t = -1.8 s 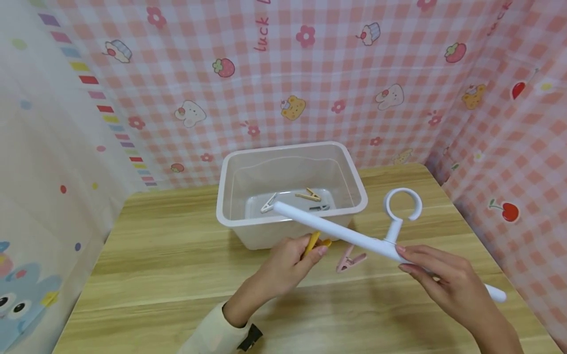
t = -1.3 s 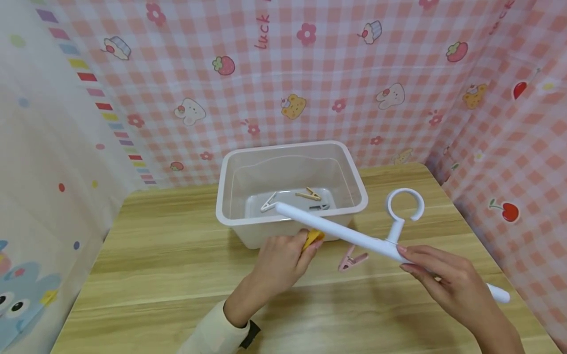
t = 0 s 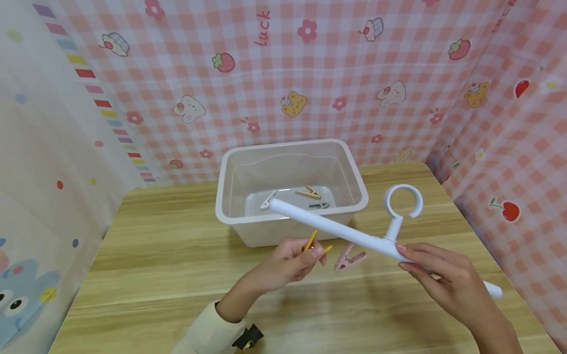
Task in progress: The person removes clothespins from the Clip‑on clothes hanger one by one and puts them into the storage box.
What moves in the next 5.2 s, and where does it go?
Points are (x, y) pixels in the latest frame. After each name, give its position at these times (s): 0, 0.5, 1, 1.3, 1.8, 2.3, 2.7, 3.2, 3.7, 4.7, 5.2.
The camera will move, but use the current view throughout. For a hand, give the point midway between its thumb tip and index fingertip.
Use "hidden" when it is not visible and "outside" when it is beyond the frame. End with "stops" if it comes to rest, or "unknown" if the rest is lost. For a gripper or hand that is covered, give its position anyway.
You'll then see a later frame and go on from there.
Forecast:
yellow clothespin: (313, 243) (310, 240) (309, 234) (310, 235) (310, 241) (312, 243) (311, 242) (309, 237) (311, 233) (310, 226) (311, 235)
left hand: (321, 255) (316, 248) (310, 238) (311, 243) (319, 253) (319, 258) (319, 253) (313, 247) (309, 239) (298, 222) (314, 246)

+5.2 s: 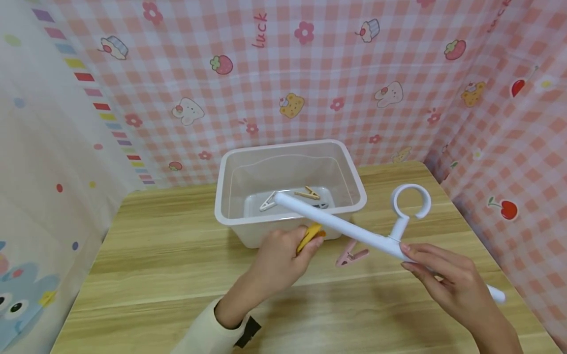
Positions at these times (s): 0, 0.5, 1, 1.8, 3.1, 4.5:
white plastic clothes hanger: (391, 247) (391, 249) (392, 251) (390, 249) (392, 247) (409, 246)
yellow clothespin: (309, 235) (311, 240) (313, 240) (310, 235) (309, 224) (278, 159)
pink clothespin: (350, 255) (349, 258) (349, 261) (349, 259) (351, 255) (365, 250)
left hand: (312, 246) (321, 251) (320, 254) (315, 243) (298, 220) (272, 171)
right hand: (398, 257) (397, 258) (397, 260) (397, 258) (398, 256) (413, 256)

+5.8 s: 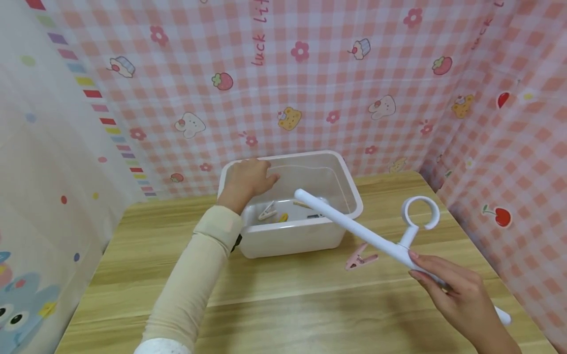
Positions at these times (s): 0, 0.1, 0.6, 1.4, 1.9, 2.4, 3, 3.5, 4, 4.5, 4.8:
white plastic clothes hanger: (400, 254) (400, 254) (398, 253) (388, 248) (386, 247) (385, 251) (385, 254) stops
pink clothespin: (359, 259) (358, 259) (357, 258) (349, 255) (347, 254) (347, 256) (345, 261) (340, 257) (339, 251) (337, 257) (341, 262)
left hand: (273, 172) (274, 169) (281, 165) (302, 196) (344, 242) (350, 259) (351, 272) (344, 264) (333, 256) (345, 262) (346, 271)
right hand: (406, 263) (405, 263) (403, 262) (394, 258) (390, 257) (390, 259) (390, 263) stops

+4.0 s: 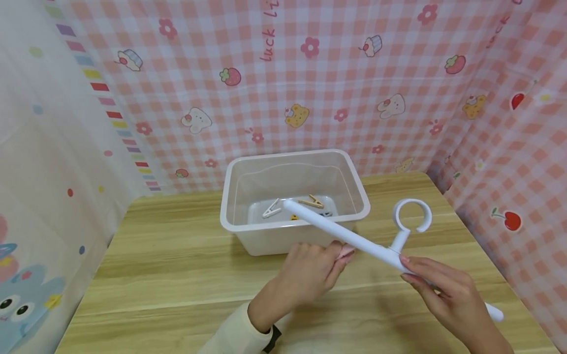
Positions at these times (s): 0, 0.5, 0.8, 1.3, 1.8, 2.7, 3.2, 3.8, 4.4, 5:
pink clothespin: (346, 252) (344, 258) (348, 262) (350, 261) (350, 254) (351, 249) (348, 255) (352, 262) (351, 256) (352, 251)
left hand: (340, 257) (352, 263) (353, 272) (354, 271) (352, 262) (344, 254) (351, 263) (354, 272) (349, 266) (344, 254)

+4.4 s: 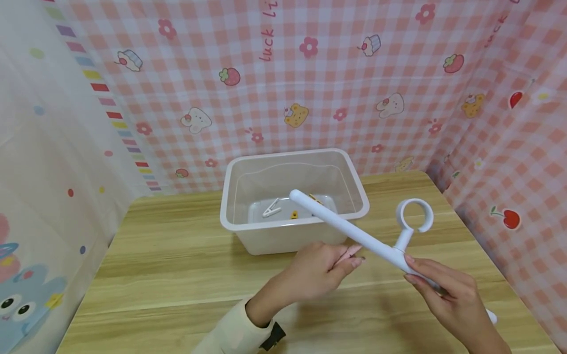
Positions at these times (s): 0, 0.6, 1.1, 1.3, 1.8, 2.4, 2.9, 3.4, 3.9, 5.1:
white plastic clothes hanger: (396, 257) (397, 257) (397, 258) (398, 259) (400, 261) (402, 262) (402, 259) (403, 256) (417, 247) (428, 256)
pink clothespin: (350, 255) (351, 249) (350, 253) (350, 258) (355, 264) (354, 256) (354, 246) (356, 241) (341, 226) (268, 158)
left hand: (348, 264) (343, 253) (351, 260) (352, 267) (358, 273) (356, 263) (341, 247) (339, 238) (323, 229) (269, 170)
right hand: (400, 265) (400, 266) (401, 267) (401, 267) (404, 272) (407, 273) (404, 269) (406, 265) (419, 258) (429, 267)

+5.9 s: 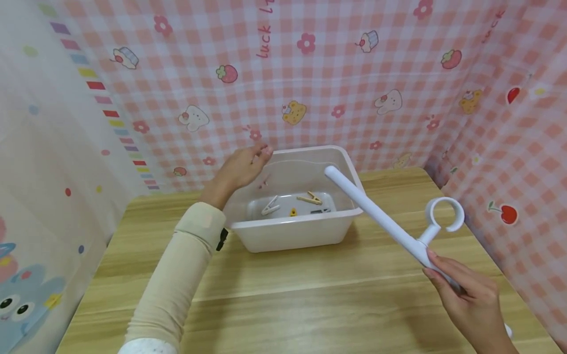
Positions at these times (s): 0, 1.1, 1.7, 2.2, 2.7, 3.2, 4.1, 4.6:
white plastic clothes hanger: hidden (398, 255) (367, 258) (351, 270) (337, 284) (323, 296) (317, 306) (318, 310)
pink clothespin: (264, 180) (275, 214) stops
left hand: (270, 149) (253, 156) (201, 177) (200, 183) (197, 184) (199, 187) (209, 203) (213, 204)

